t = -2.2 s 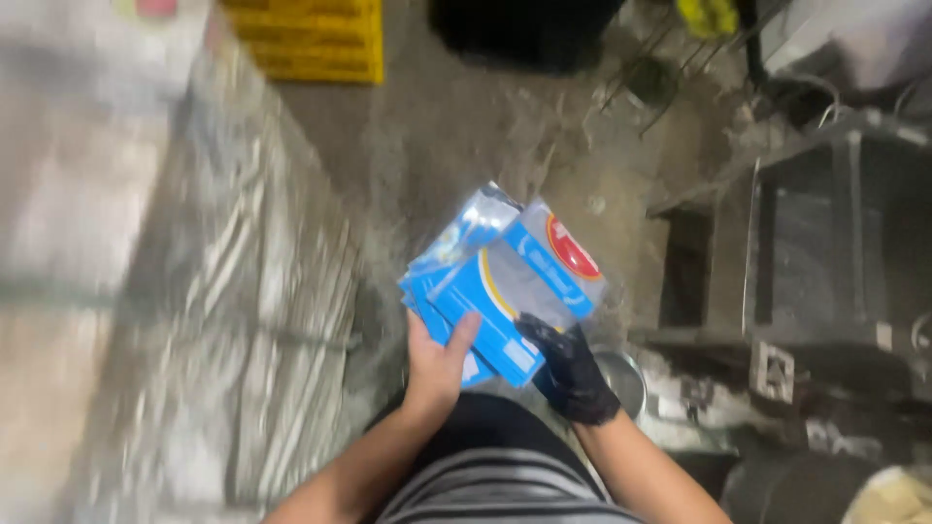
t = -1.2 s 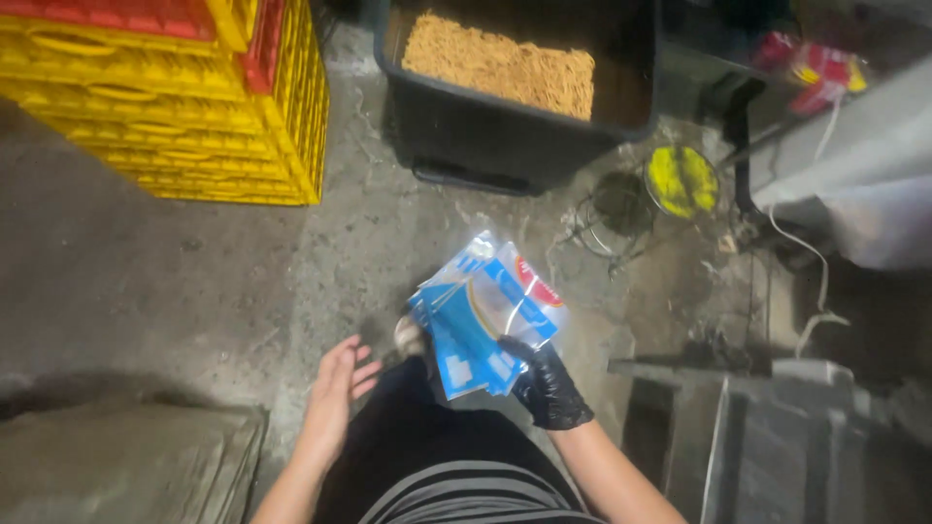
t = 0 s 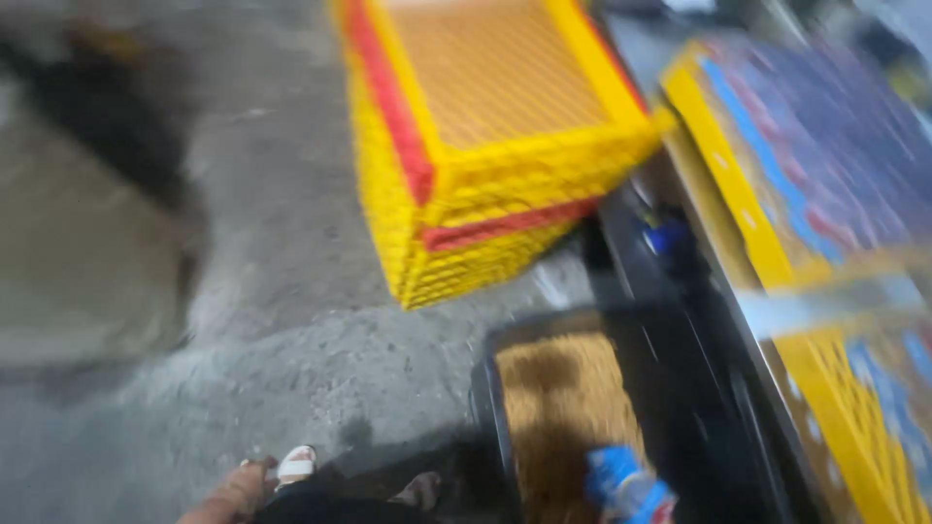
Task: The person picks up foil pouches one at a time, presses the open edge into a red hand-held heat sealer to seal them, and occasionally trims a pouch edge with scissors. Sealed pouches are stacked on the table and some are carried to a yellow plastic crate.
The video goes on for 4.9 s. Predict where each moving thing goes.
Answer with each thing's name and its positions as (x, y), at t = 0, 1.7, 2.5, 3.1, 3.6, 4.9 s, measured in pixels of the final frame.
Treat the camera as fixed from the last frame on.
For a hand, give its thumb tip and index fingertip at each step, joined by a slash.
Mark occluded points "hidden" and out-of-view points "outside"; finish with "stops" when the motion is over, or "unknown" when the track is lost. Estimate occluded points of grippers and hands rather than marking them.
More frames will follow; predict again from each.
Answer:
right hand: (579, 446)/(592, 425) outside outside outside outside unknown

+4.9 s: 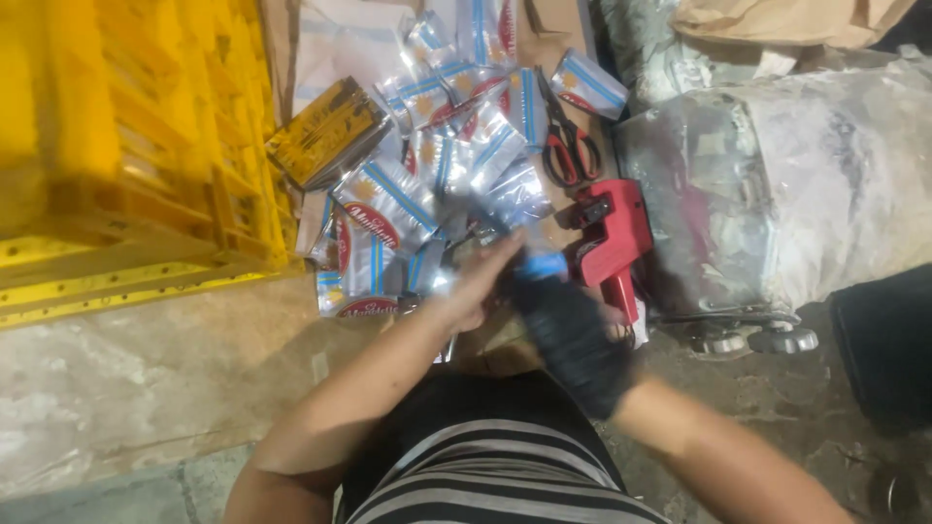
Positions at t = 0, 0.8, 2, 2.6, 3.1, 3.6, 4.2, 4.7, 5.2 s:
stack of blue and silver foil pouches: (502, 255) (413, 257) (532, 238) (509, 250) (508, 244) (566, 275) (516, 237) (509, 245) (491, 237)
red hand-held sealer gun: (612, 240) (612, 240) (612, 240) (612, 240) (612, 240) (612, 240) (612, 240) (619, 243) (627, 287)
left hand: (518, 242)/(526, 241) (378, 259)/(377, 242) (478, 227)/(484, 213) (468, 220)/(476, 216) (492, 247)/(486, 232) (570, 254)/(589, 208) (525, 267)/(538, 234) (515, 272)/(534, 233) (509, 274)/(519, 235)
right hand: (525, 301)/(510, 281) (514, 195)/(523, 183) (487, 327)/(497, 278) (477, 333)/(469, 285) (483, 323)/(477, 284) (606, 280)/(600, 223) (536, 318)/(526, 285) (601, 286)/(638, 264) (608, 326)/(623, 289)

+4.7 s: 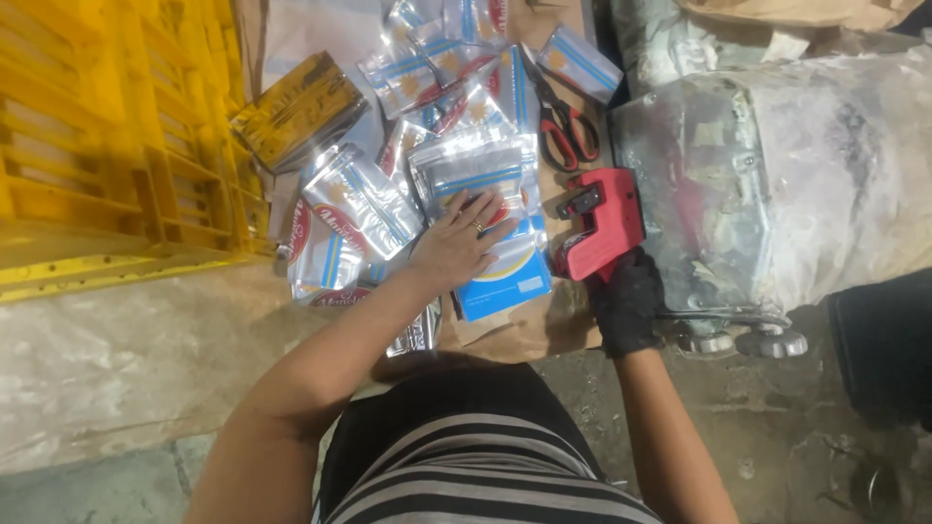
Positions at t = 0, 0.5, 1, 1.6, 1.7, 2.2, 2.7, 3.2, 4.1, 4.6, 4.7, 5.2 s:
stack of blue and silver foil pouches: (485, 230) (468, 222) (471, 223) (475, 215) (476, 220) (478, 218) (460, 203) (461, 209) (467, 216) (469, 216) (467, 212) (469, 207)
red hand-held sealer gun: (601, 226) (599, 273) (554, 307) (596, 316) (599, 321) (594, 310) (554, 301) (566, 310) (598, 334) (570, 311) (555, 315) (591, 240)
left hand: (494, 257)/(514, 216) (488, 260)/(498, 219) (481, 253)/(502, 223) (502, 283)/(501, 257) (499, 275)/(499, 258) (509, 255)/(503, 253) (482, 257)/(486, 234) (478, 246)/(491, 231) (493, 275)/(489, 264) (494, 252)/(495, 245) (496, 251)/(499, 237) (504, 303)/(497, 263)
right hand: (584, 271)/(622, 247) (589, 312)/(605, 274) (554, 363)/(559, 315) (576, 366)/(586, 327) (581, 367)/(592, 328) (574, 364)/(593, 316) (552, 353)/(566, 302) (550, 355)/(568, 307) (571, 373)/(588, 332) (549, 354)/(566, 308) (550, 365)/(564, 318) (569, 277)/(598, 238)

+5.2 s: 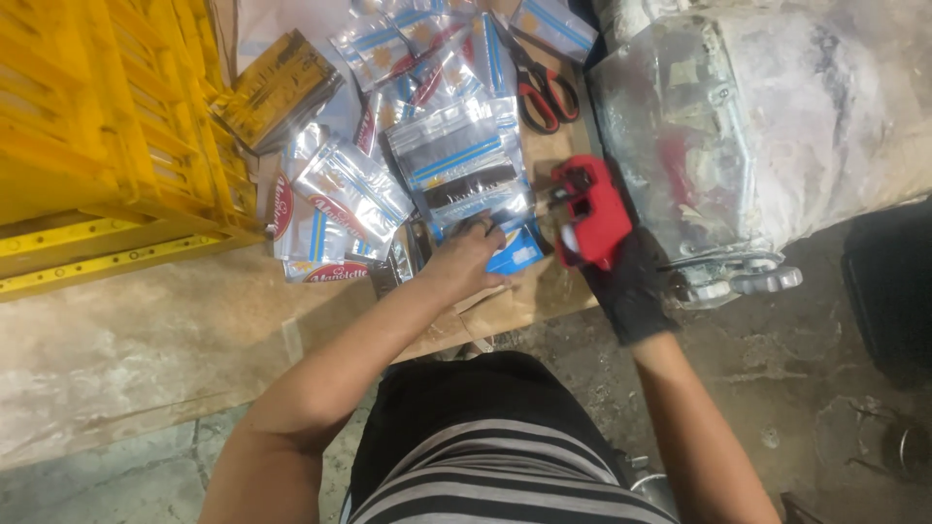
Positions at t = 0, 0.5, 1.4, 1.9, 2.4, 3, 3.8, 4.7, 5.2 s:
stack of blue and silver foil pouches: (467, 189) (476, 198) (439, 204) (449, 212) (459, 220) stops
thin bunch of blue and silver foil pouches: hidden hidden hidden (490, 138) (506, 238) (518, 239) (503, 256) (499, 326) (516, 325)
left hand: (508, 284)/(499, 244) (507, 255)/(499, 247) (492, 258)/(493, 239) (456, 311)/(474, 293) (446, 403)/(499, 385) (406, 285)/(387, 215) (424, 273)/(427, 265) (418, 366)/(435, 267) (439, 347)/(458, 299)
right hand: (573, 255)/(600, 213) (578, 261)/(594, 248) unknown

